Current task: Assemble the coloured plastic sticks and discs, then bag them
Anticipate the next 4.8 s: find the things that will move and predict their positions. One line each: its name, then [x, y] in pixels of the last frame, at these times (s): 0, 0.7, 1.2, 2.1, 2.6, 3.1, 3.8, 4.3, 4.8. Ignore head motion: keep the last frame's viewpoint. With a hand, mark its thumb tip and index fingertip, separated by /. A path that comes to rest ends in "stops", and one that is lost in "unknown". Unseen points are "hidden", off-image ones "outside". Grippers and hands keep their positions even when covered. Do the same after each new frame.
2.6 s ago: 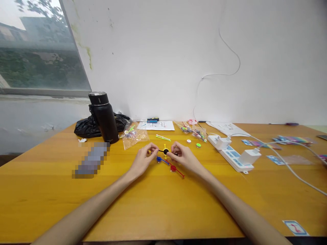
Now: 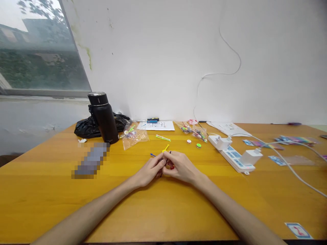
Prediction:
left hand: [167, 160]/[169, 166] [166, 157]/[169, 163] [165, 156]/[167, 163] [164, 155]/[163, 158] [164, 155]/[163, 155] [163, 153]/[163, 156] [166, 159]/[164, 160] [164, 155]/[166, 156] [163, 155]/[165, 158]
right hand: [165, 167]/[166, 165] [162, 164]/[164, 164] [162, 163]/[164, 165] [164, 159]/[162, 148] [164, 156]/[165, 158] [164, 156]/[165, 159] [165, 159]/[161, 155] [165, 157]/[164, 155] [165, 159]/[164, 156]

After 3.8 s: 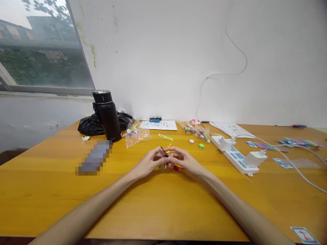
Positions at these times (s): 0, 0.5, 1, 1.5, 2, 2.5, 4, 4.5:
black plastic stick: [165, 152] [166, 155] [166, 155] [168, 155] [167, 157] [166, 153] [164, 138] [166, 138]
black plastic disc: [166, 155] [167, 155] [167, 155] [168, 156] [166, 156] [155, 147] hidden hidden
left hand: [170, 159]/[168, 159] [168, 154]/[170, 155] [167, 154]/[168, 158] [168, 154]/[168, 158] [168, 157]/[168, 163] [155, 144]/[156, 147] [165, 151]/[163, 160] [164, 151]/[163, 159]
right hand: [169, 159]/[164, 154] [169, 157]/[168, 154] [169, 159]/[167, 155] [170, 157]/[168, 155] [167, 159]/[167, 159] [168, 155]/[165, 154] [171, 139]/[171, 137] [174, 137]/[173, 136]

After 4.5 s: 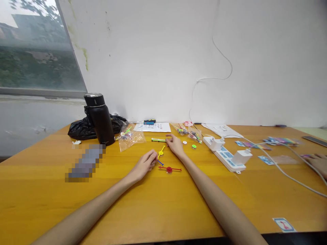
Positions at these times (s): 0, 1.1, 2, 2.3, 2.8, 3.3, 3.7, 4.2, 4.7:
black plastic disc: hidden [165, 149] [185, 144] [190, 143] stops
yellow plastic stick: [161, 152] [161, 152] [161, 152] [159, 155] [165, 147] [157, 152] [154, 156] [158, 156] [157, 156]
yellow plastic disc: [161, 152] [161, 152] [161, 152] [160, 154] [168, 147] [158, 153] [155, 156] hidden hidden
left hand: [157, 153]/[156, 160] [152, 148]/[157, 153] [155, 150]/[158, 156] [155, 150]/[158, 155] [154, 151]/[157, 153] [159, 155]/[160, 157] [157, 155]/[157, 159] [157, 157]/[157, 163] [158, 156]/[159, 161]
right hand: [167, 139]/[166, 138] [162, 150]/[165, 150] [186, 139]/[183, 136] [164, 155]/[160, 153] [167, 148]/[166, 148] [159, 153]/[157, 151] [157, 157]/[155, 155] [156, 159]/[158, 160] [156, 159]/[157, 159]

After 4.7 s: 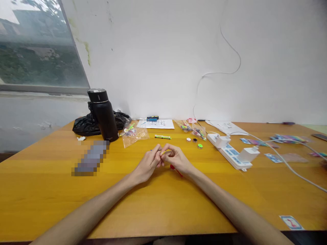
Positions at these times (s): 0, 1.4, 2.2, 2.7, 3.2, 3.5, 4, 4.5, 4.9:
yellow plastic stick: [165, 152] [160, 146] [168, 135] [165, 137] stops
yellow plastic disc: hidden [151, 145] [159, 157] [164, 165] [162, 163] [157, 152] [163, 150] [173, 140] [191, 135]
left hand: [163, 152]/[164, 157] [158, 144]/[155, 149] [161, 148]/[160, 156] [169, 164]/[168, 169] [169, 163]/[168, 167] [159, 152]/[161, 151] stops
right hand: [162, 156]/[162, 155] [166, 145]/[165, 147] [177, 136]/[177, 141] [174, 139]/[174, 142] [172, 136]/[174, 143] [174, 139]/[175, 144] [162, 154]/[161, 150] [172, 141]/[172, 141] [191, 136]/[193, 134]

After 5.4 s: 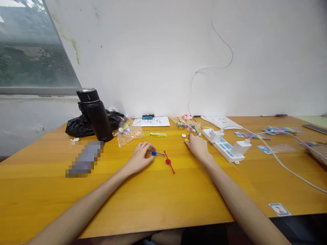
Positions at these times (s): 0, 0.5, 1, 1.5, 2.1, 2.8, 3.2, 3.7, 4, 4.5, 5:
blue plastic stick: [155, 154] [158, 155] [154, 148] [156, 146] [158, 149] [158, 150] [160, 153] [163, 149] [162, 143] [159, 142] [158, 140]
blue plastic disc: [154, 153] [157, 155] [153, 149] [157, 147] [157, 149] hidden hidden [155, 156] hidden hidden hidden
left hand: [152, 155]/[155, 152] [155, 154]/[156, 153] [151, 146]/[151, 149] [153, 145]/[154, 147] [160, 151]/[159, 150] [157, 151]/[154, 153] [158, 153]/[155, 152] [158, 162]/[158, 155] [154, 149]/[152, 145] [153, 144]/[149, 148] [151, 143]/[149, 146]
right hand: [186, 141]/[190, 140] [172, 141]/[171, 141] [171, 140]/[172, 145] [161, 149]/[159, 150] [159, 152]/[162, 155] [157, 153]/[156, 152] [157, 156]/[156, 157] [160, 152]/[160, 155] [163, 142]/[164, 150] [168, 137]/[167, 147] [168, 138]/[169, 144]

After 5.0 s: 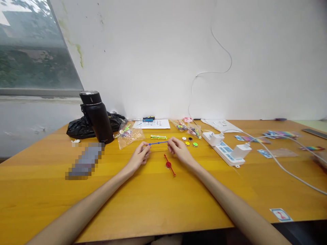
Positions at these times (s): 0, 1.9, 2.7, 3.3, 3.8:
blue plastic disc: hidden [151, 151] [160, 143] [179, 142] [182, 142]
left hand: [152, 146]/[149, 148] [153, 152]/[153, 149] [153, 147]/[153, 152] [156, 151]/[158, 155] [160, 170]/[169, 163]
right hand: [169, 141]/[170, 147] [163, 147]/[158, 141] [162, 144]/[161, 144] [179, 139]/[180, 139] [181, 142]/[182, 140]

